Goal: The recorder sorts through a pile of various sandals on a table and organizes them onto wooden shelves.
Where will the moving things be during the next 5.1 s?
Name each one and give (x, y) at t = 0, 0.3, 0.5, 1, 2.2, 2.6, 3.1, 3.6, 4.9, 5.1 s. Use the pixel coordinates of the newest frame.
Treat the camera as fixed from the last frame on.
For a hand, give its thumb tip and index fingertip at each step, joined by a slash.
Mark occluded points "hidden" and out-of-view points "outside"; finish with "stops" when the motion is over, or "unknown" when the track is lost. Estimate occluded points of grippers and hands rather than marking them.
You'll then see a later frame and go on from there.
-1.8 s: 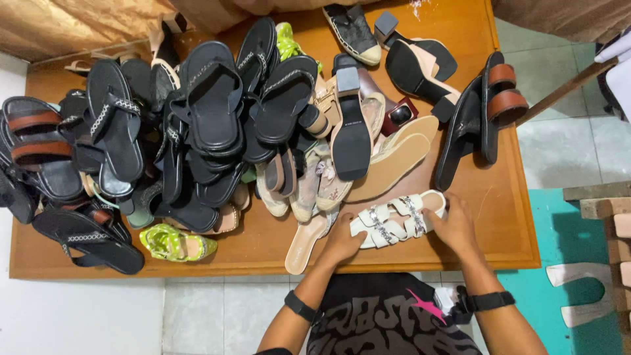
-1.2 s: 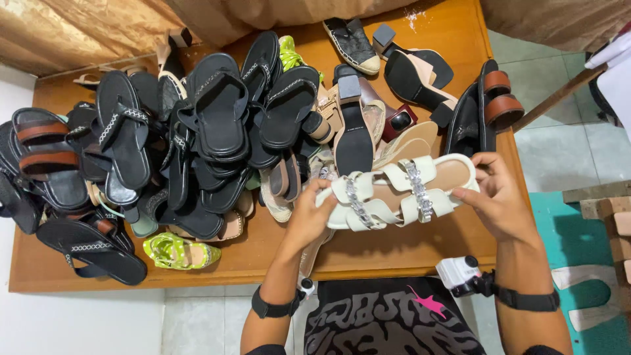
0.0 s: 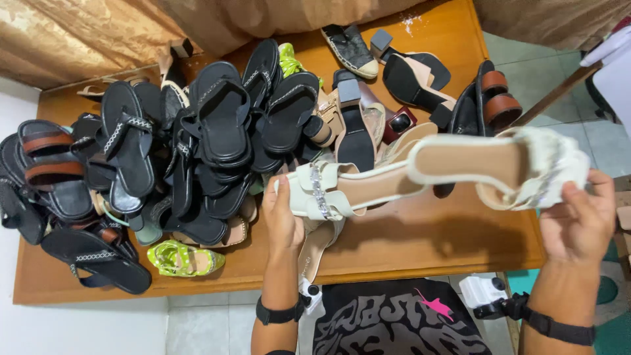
white rhinestone sandal: (350, 187) (392, 199) (419, 202) (435, 221) (359, 231) (390, 269) outside outside hidden hidden
white rhinestone sandal: (498, 168) (451, 190) (451, 199) (467, 221) (382, 236) (414, 286) outside hidden hidden hidden
left hand: (282, 180)/(292, 178) (325, 181)/(337, 180) (348, 182)/(359, 181) (362, 194)/(378, 188) (320, 214)/(323, 189) (365, 238)/(370, 216) outside outside unknown
right hand: (568, 190)/(585, 181) (510, 196)/(526, 181) (502, 196)/(517, 188) (511, 223)/(525, 213) (435, 236)/(442, 218) (459, 307)/(471, 289) outside unknown

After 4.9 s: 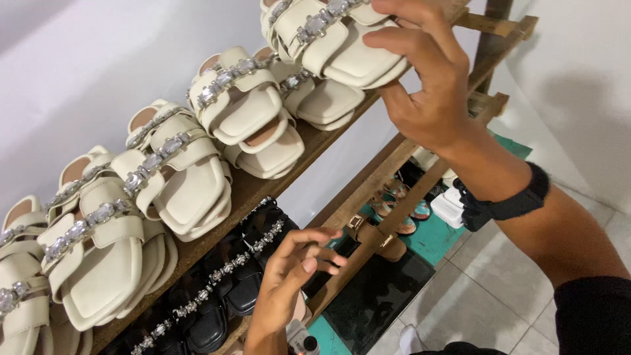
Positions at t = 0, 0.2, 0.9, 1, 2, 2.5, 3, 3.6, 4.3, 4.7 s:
white rhinestone sandal: (320, 41) (318, 52) (340, 63) (342, 65) (347, 64) hidden hidden hidden hidden hidden
white rhinestone sandal: (337, 35) (329, 43) (340, 52) (342, 53) (343, 48) hidden hidden hidden hidden hidden
left hand: (314, 257)/(325, 238) (319, 246)/(328, 232) (351, 182)/(335, 177) (344, 181)/(327, 177) (342, 189)/(325, 183) (353, 349)/(344, 348) outside unknown
right hand: (374, 59)/(371, 38) (370, 67)/(358, 48) (364, 71)/(357, 57) (364, 72)/(355, 56) (389, 116)/(386, 44) (437, 173)/(437, 168) (401, 321)/(400, 322) outside unknown

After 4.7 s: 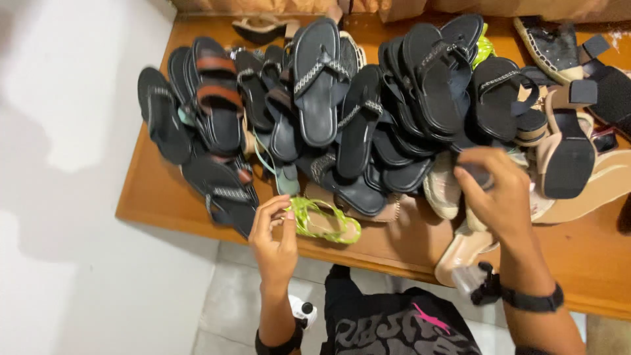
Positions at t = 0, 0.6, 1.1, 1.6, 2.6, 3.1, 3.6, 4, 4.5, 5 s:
black flip-flop with patterned strap: (436, 79) (428, 85) (435, 93) (435, 98) (434, 114) (497, 133) (495, 136) (451, 172) (422, 185) (428, 224)
black flip-flop with patterned strap: hidden hidden hidden (380, 90) (380, 90) (411, 119) (413, 101) (488, 118) (437, 199) (431, 248)
left hand: (289, 210)/(288, 202) (281, 171)/(283, 166) (288, 167)/(290, 163) (297, 167)/(300, 162) (344, 150)/(346, 146) (408, 159)/(388, 163) (368, 141)/(365, 126) (374, 145)/(383, 135) (350, 164)/(360, 162) (369, 194)/(390, 178)
right hand: (458, 169)/(461, 159) (401, 129)/(448, 100) (404, 147)/(451, 111) (411, 151)/(449, 123) (436, 176)/(459, 145) (501, 192)/(527, 164) (509, 197)/(527, 160) (516, 199)/(515, 170) (491, 222)/(475, 183) (470, 274)/(478, 232)

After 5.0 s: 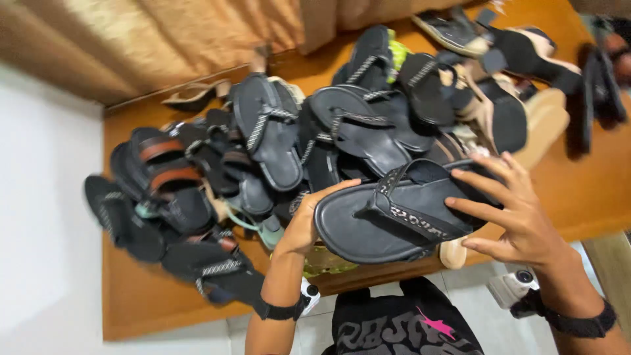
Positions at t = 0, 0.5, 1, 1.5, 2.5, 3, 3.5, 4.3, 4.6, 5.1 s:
black flip-flop with patterned strap: (404, 212) (561, 346) outside outside hidden hidden hidden hidden hidden hidden
black flip-flop with patterned strap: (404, 235) outside outside hidden hidden hidden hidden hidden hidden hidden
left hand: (342, 205)/(356, 183) (470, 309)/(492, 292) outside outside unknown
right hand: (457, 243)/(447, 203) outside outside outside unknown

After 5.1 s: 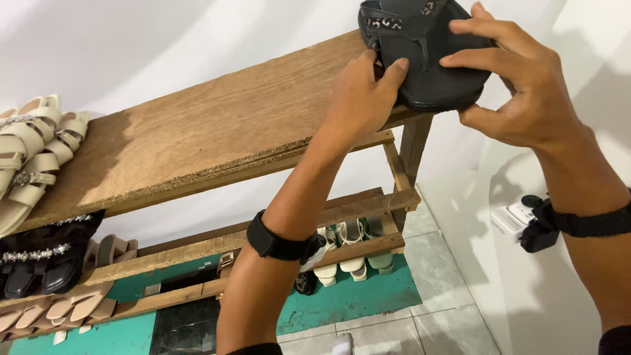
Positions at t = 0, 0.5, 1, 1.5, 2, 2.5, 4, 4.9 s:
black flip-flop with patterned strap: (416, 61) (423, 66) (418, 68) (429, 70) hidden hidden hidden hidden
left hand: (403, 61)/(384, 76) (365, 28)/(363, 32) (382, 25)/(363, 25) (385, 24)/(368, 24) (250, 187)/(223, 154) outside outside outside
right hand: (462, 104)/(449, 67) (477, 115)/(477, 28) (452, 45)/(443, 3) (464, 39)/(441, 14) (384, 130)/(375, 130) (323, 211)/(317, 211) outside outside

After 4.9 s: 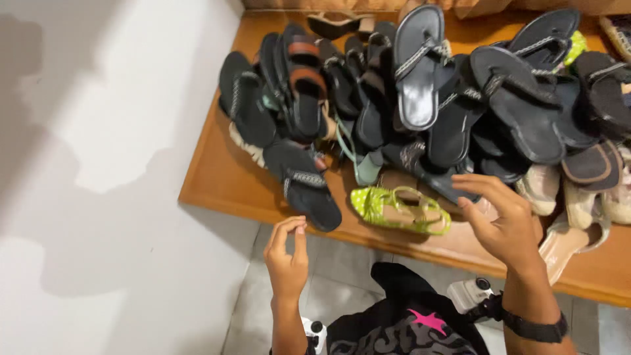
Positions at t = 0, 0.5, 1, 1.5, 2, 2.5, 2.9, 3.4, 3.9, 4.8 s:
black flip-flop with stitched strap: (518, 103) (462, 110) (493, 108) (460, 118) (390, 147) (352, 152) (354, 151) (379, 103) (381, 108) (379, 145)
black flip-flop with stitched strap: (419, 67) (419, 67) (364, 74) (362, 89) (362, 97) (361, 112) (362, 111) (360, 83) (364, 88) (375, 128)
left hand: (301, 228)/(303, 223) (340, 117)/(340, 107) (358, 79)/(340, 47) (352, 90)/(347, 69) (342, 91)/(352, 78) (345, 107)/(364, 103) (333, 85)/(366, 99) (353, 95)/(362, 59) (372, 106)/(357, 62) (316, 68)/(338, 66)
right hand: (461, 203)/(460, 189) (449, 146)/(481, 122) (455, 156)/(490, 159) (435, 150)/(478, 143) (416, 154)/(444, 123) (395, 133)/(391, 106) (400, 137)/(386, 109) (405, 88)/(424, 52) (383, 97)/(410, 57) (414, 186)/(411, 167)

